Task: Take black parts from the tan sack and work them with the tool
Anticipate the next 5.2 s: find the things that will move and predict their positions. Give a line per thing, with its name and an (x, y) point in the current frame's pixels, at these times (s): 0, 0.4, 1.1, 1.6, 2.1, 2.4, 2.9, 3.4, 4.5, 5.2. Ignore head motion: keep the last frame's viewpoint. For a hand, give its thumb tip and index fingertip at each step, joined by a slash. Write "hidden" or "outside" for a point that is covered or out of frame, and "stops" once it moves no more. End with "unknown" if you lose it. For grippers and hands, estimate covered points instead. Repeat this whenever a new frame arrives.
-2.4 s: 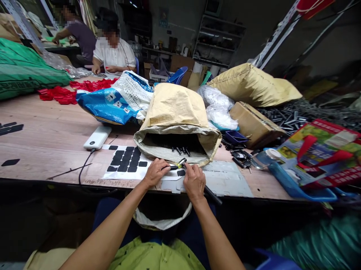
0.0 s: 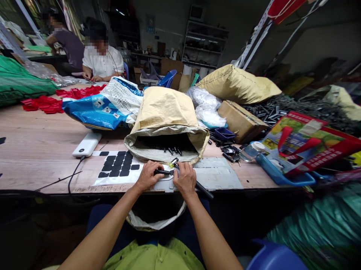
black-handled tool with yellow tip: (193, 180) (193, 181) (193, 181) (193, 181) (193, 181) (194, 182) (188, 186) (189, 183) (192, 180) (192, 180)
left hand: (163, 174)/(164, 172) (157, 213)/(161, 210) (170, 162)/(170, 166) (164, 152)/(161, 152) (162, 173)/(160, 170) (162, 172)/(162, 169) (162, 172)/(162, 168) (161, 172)/(162, 168) (161, 168)/(160, 173) (161, 171)/(162, 172)
right hand: (176, 170)/(178, 164) (177, 170)/(178, 164) (176, 170)/(178, 164) (177, 170)/(178, 164) (179, 169)/(179, 166) (181, 168)/(179, 163) (177, 172)/(174, 165) (177, 168)/(173, 162) (163, 174)/(166, 174) (162, 174)/(164, 175)

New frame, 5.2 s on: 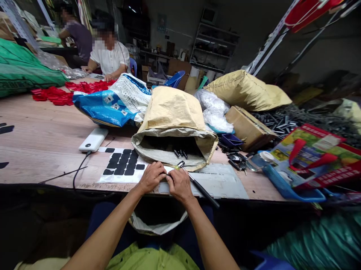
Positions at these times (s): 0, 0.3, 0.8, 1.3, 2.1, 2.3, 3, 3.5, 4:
black-handled tool with yellow tip: (197, 185) (198, 185) (200, 186) (199, 187) (200, 187) (199, 186) (199, 188) (196, 189) (192, 191)
left hand: (167, 174)/(166, 175) (168, 175)/(167, 175) (166, 174)/(167, 173) (168, 209)/(172, 207) (179, 161)/(176, 162) (179, 154)/(174, 153) (163, 176)/(166, 171) (167, 175)/(167, 172) (167, 175)/(167, 171)
right hand: (168, 176)/(169, 178) (169, 177)/(170, 178) (182, 170)/(185, 169) (183, 171)/(185, 171) (184, 172)/(185, 172) (184, 172)/(186, 172) (185, 173)/(186, 171) (186, 174)/(183, 169) (179, 176)/(175, 171)

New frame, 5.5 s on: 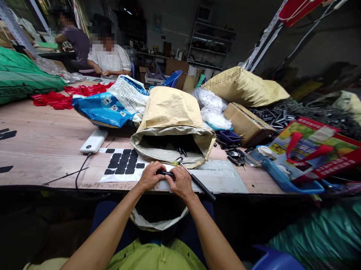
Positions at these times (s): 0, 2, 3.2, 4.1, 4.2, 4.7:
black-handled tool with yellow tip: (196, 180) (196, 181) (196, 180) (197, 186) (194, 189) (192, 187)
black plastic tube part: hidden hidden (168, 160) (167, 171) stops
left hand: (166, 175)/(165, 172) (160, 208)/(158, 209) (168, 162)/(166, 159) (169, 173)/(168, 169) stops
right hand: (167, 176)/(170, 175) (182, 167)/(183, 167) (182, 168)/(184, 166) (185, 173)/(182, 166) (183, 175)/(180, 169) (180, 172)/(177, 167)

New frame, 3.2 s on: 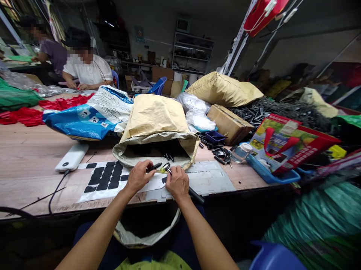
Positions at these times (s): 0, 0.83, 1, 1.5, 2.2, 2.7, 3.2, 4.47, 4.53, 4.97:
black-handled tool with yellow tip: (184, 184) (183, 191) (180, 194) (179, 192) (184, 185) stops
black plastic tube part: (154, 167) (154, 179) (153, 179) (154, 179) (155, 177) (155, 180) (154, 182) (156, 183) (155, 183) hidden
left hand: (154, 170)/(152, 167) (156, 181)/(155, 177) (156, 181)/(155, 177) (155, 181)/(154, 178) (152, 175)/(153, 179) (152, 176)/(151, 183) (151, 176)/(149, 185) (154, 180)/(152, 186) (155, 183)/(154, 186) (149, 219)/(150, 219)
right hand: (169, 174)/(171, 172) (170, 179)/(167, 173) (169, 181)/(166, 176) (166, 179)/(163, 174) (161, 181)/(160, 171) (155, 181)/(159, 182) (152, 185)/(159, 185) (172, 174)/(173, 172) stops

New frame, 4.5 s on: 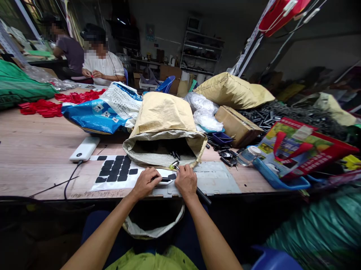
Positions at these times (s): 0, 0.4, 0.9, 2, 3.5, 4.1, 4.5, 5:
left hand: (162, 179)/(161, 182) (155, 214)/(155, 213) (153, 220)/(154, 219) (160, 173)/(160, 171) (161, 176)/(161, 174) (159, 172)/(159, 177) (160, 173)/(158, 180) (157, 171)/(160, 177)
right hand: (178, 172)/(179, 170) (179, 172)/(179, 170) (179, 171)/(179, 170) (179, 172)/(179, 169) (178, 170)/(175, 166) (167, 178)/(167, 166) (161, 179)/(164, 177) (160, 179)/(163, 177)

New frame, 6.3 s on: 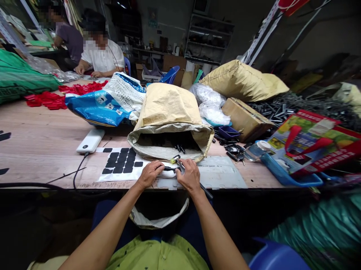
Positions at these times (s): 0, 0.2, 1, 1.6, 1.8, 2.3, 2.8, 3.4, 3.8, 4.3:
black-handled tool with yellow tip: (193, 178) (194, 178) (193, 178) (194, 179) (194, 179) (193, 178) (196, 178) (191, 185) (187, 185) (195, 178)
left hand: (165, 166)/(164, 170) (164, 164)/(163, 172) (158, 208)/(155, 211) (167, 192)/(165, 196) (159, 146)/(158, 149) (158, 142)/(154, 141) (167, 170)/(165, 167) (167, 169)/(167, 167) (166, 170)/(166, 165) (164, 163)/(164, 169)
right hand: (178, 168)/(179, 160) (180, 165)/(180, 161) (180, 165)/(180, 163) (180, 165)/(181, 163) (180, 165)/(181, 162) (180, 165)/(181, 162) (184, 163)/(183, 159) (180, 170)/(177, 165) (174, 171)/(171, 166) (183, 164)/(180, 160)

